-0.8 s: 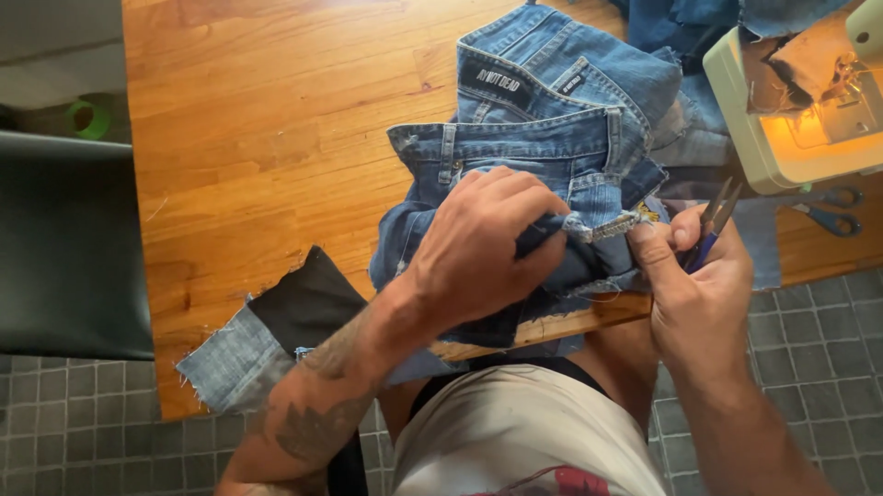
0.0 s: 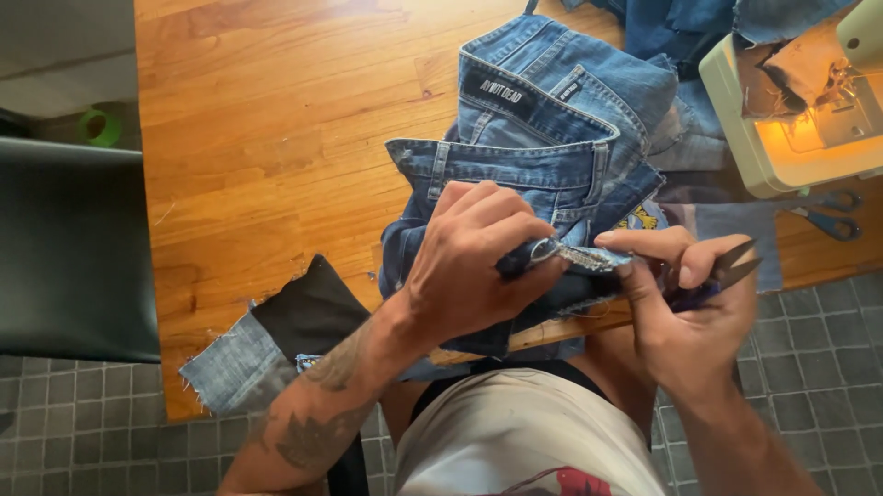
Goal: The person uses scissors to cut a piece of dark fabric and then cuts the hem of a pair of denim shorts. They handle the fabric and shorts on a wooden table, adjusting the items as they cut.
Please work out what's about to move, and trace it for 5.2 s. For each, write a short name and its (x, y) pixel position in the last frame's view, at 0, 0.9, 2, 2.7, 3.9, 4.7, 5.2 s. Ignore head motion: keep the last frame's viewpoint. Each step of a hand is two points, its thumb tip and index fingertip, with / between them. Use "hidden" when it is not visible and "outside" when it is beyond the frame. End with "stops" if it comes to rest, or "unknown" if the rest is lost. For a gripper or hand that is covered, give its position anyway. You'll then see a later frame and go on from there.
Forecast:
blue denim shorts: (531, 179) (518, 216) (519, 228) (520, 237) (519, 238) (515, 239) (522, 242)
small blue thread snips: (715, 280) (663, 412) (598, 438) (569, 413) (562, 405) (552, 402) (565, 418)
left hand: (564, 253)/(547, 245) (554, 352)/(570, 376) (542, 372)/(550, 372) (550, 384)/(561, 373) (549, 382)/(564, 375) (539, 391)/(528, 410) (543, 394)/(564, 381)
right hand: (631, 254)/(693, 277) (595, 356)/(656, 413) (593, 425)/(602, 470) (572, 408)/(580, 452) (566, 404)/(577, 444) (554, 402)/(563, 441) (565, 408)/(568, 450)

